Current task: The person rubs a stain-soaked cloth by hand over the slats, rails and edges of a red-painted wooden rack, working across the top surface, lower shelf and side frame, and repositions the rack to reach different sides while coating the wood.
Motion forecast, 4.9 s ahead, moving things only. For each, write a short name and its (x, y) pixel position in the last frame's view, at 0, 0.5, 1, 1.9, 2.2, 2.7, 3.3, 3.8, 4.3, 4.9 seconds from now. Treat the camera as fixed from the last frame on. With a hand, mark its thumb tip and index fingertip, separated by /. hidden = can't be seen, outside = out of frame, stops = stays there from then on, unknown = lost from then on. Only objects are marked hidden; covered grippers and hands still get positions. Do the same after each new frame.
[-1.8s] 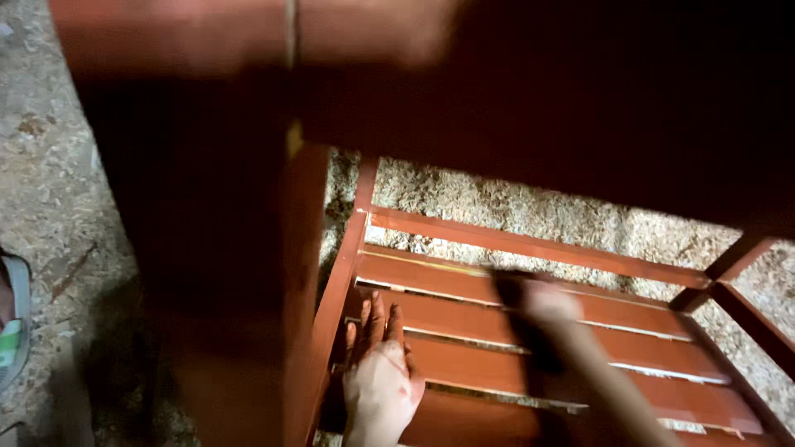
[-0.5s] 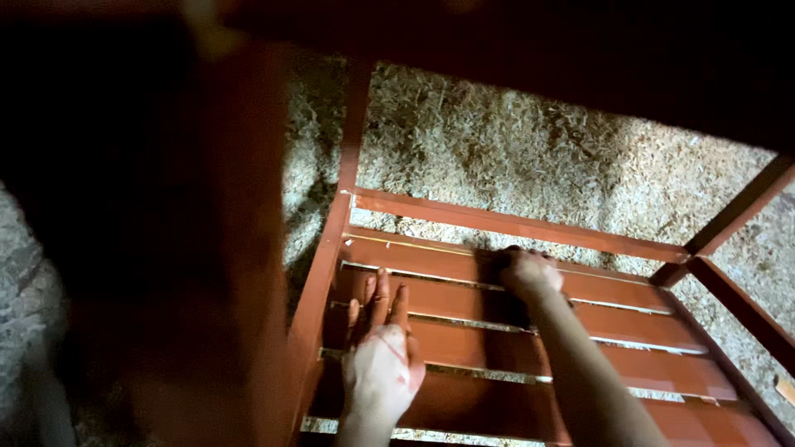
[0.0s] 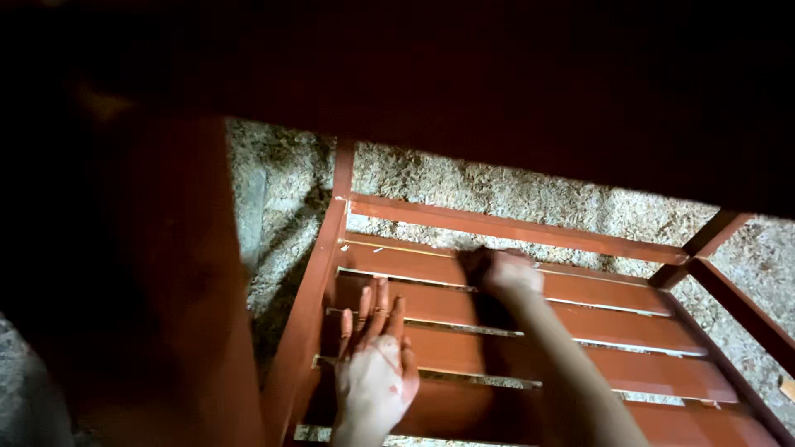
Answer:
brown stain-soaked cloth: (482, 262) (406, 250) (365, 237) (472, 319) (635, 379) (390, 404) (645, 377) (371, 308) (696, 387) (715, 431)
left hand: (400, 343)/(393, 297) (396, 338)/(382, 288) (372, 340)/(330, 293) (422, 412)/(377, 341) outside/(382, 381) (390, 412)/(379, 363) (435, 404)/(411, 361) (410, 373)/(394, 332) (478, 407)/(461, 369) (389, 405)/(379, 358)
right hand: (478, 259)/(495, 271) (412, 268)/(422, 260) (358, 257)/(365, 252) (473, 334)/(469, 311) (622, 381)/(625, 371) (339, 408)/(353, 367) (631, 388)/(638, 372) (368, 345)/(360, 321) (693, 394)/(695, 380) (321, 410)/(325, 406)

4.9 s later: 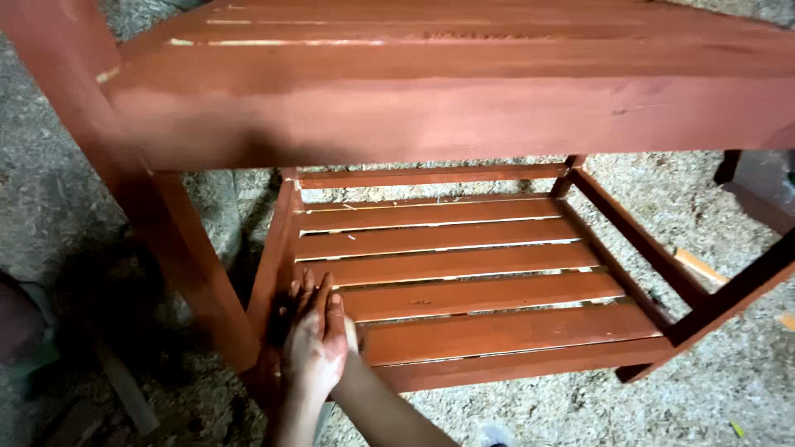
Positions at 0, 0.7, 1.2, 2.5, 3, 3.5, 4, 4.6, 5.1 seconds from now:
brown stain-soaked cloth: (603, 290) (617, 326) hidden (712, 203) hidden hidden hidden outside hidden
red wooden slatted rack: (429, 130) (429, 130) (429, 130) (429, 130) (429, 130) outside outside outside outside
left hand: (334, 303)/(327, 279) (468, 326)/(450, 299) (443, 318)/(427, 273) (562, 244)/(449, 120) unknown
right hand: (304, 329)/(308, 327) (622, 334)/(619, 326) (413, 352)/(426, 317) unknown

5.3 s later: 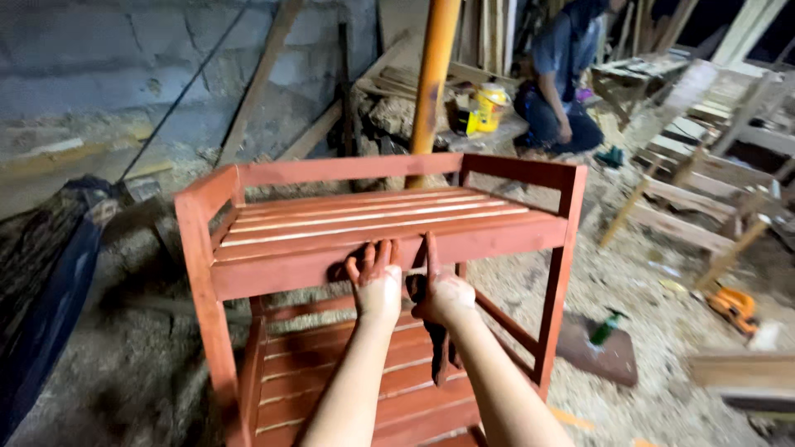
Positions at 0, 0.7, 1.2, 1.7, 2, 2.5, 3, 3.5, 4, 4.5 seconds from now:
brown stain-soaked cloth: (432, 318) outside outside outside outside outside outside outside outside outside
red wooden slatted rack: (379, 317) (407, 374) (427, 432) outside outside stops
left hand: (392, 271)/(393, 241) (439, 372)/(447, 337) outside/(473, 439) outside outside outside outside outside outside outside/(512, 443)
right hand: (420, 315)/(439, 232) (476, 438)/(508, 336) outside/(542, 423) outside outside outside outside outside outside outside

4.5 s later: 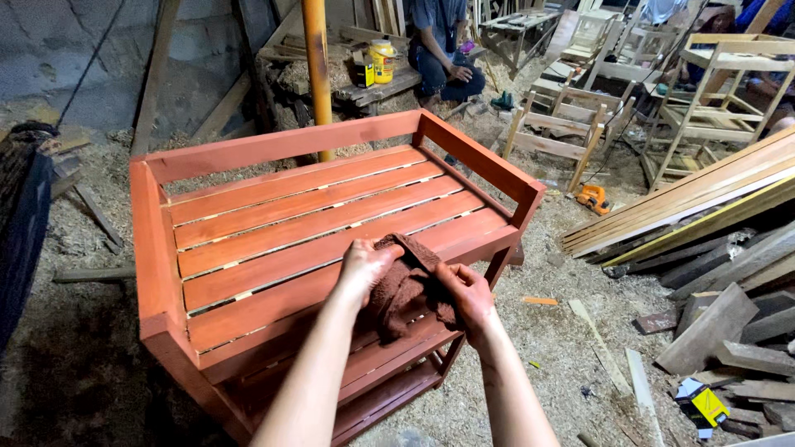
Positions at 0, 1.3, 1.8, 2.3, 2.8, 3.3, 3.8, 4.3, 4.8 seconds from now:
brown stain-soaked cloth: (405, 286) (420, 265) (427, 274) (436, 291) (424, 242) (387, 205) (366, 242) (370, 252) (367, 269)
left hand: (396, 249)/(377, 239) (391, 213)/(422, 220) (401, 240)/(425, 247) (391, 245)/(402, 249) (333, 189)/(328, 191) (292, 124)/(302, 130) (320, 244)/(299, 251) (318, 285)/(296, 281) (328, 235)/(333, 225)
right hand: (439, 267)/(437, 276) (434, 257)/(412, 263) (444, 218)/(442, 218) (484, 214)/(498, 207) (498, 195)/(493, 172) (465, 127)/(468, 109) (440, 235)/(433, 233) (443, 267)/(444, 264) (415, 222)/(419, 219)

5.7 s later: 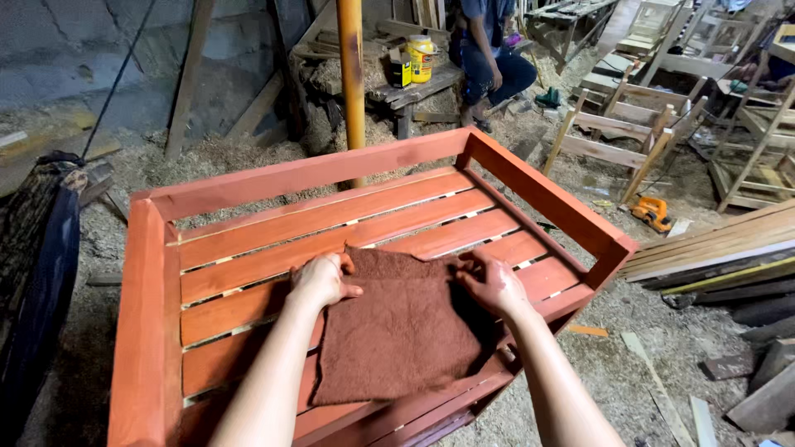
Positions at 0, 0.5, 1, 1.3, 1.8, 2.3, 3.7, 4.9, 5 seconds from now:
brown stain-soaked cloth: (400, 328) (412, 314) (420, 312) (414, 308) (412, 308) (435, 244) (419, 293) stops
left hand: (358, 291)/(347, 274) (362, 245)/(354, 241) (373, 278)/(365, 262) (356, 289)/(341, 286) (355, 266)/(358, 264) (360, 244)/(338, 233) (351, 300)/(352, 274) (417, 284)/(414, 258) (417, 284)/(415, 259)
right hand: (463, 275)/(470, 258) (489, 258)/(492, 257) (482, 262)/(493, 252) (471, 294)/(501, 283) (484, 278)/(489, 281) (529, 237)/(533, 239) (485, 284)/(492, 265) (421, 289)/(426, 260) (421, 289)/(426, 260)

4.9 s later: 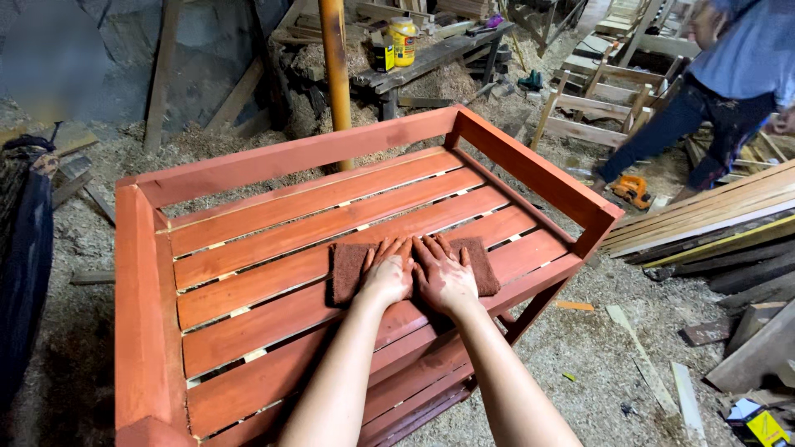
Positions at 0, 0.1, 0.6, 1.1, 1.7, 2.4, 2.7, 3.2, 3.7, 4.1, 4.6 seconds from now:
brown stain-soaked cloth: (414, 269) (414, 269) (414, 269) (424, 269) (424, 267) (429, 279) (431, 276) (425, 277) (424, 278) (418, 291) (418, 291)
red wooden slatted rack: (358, 278) (358, 278) (358, 278) (358, 278) (358, 278) (358, 278) (358, 278) (358, 278) (358, 278) (358, 278) (372, 257)
left hand: (410, 262)/(407, 237) (410, 262)/(407, 238) (414, 260)/(407, 238) (428, 261)/(407, 239) (408, 211)/(391, 204) (420, 297)/(396, 273) (426, 283)/(414, 249) (420, 294)/(404, 264) (467, 286)/(451, 247) (550, 242)/(531, 214) (556, 190)/(511, 192)
right hand: (415, 266)/(419, 238) (415, 265)/(419, 238) (418, 264)/(419, 238) (456, 278)/(449, 285) (442, 227)/(453, 212) (462, 290)/(454, 279) (444, 270)/(448, 244) (446, 283)/(449, 257) (481, 278)/(485, 252) (588, 230)/(607, 210) (566, 207)/(544, 212)

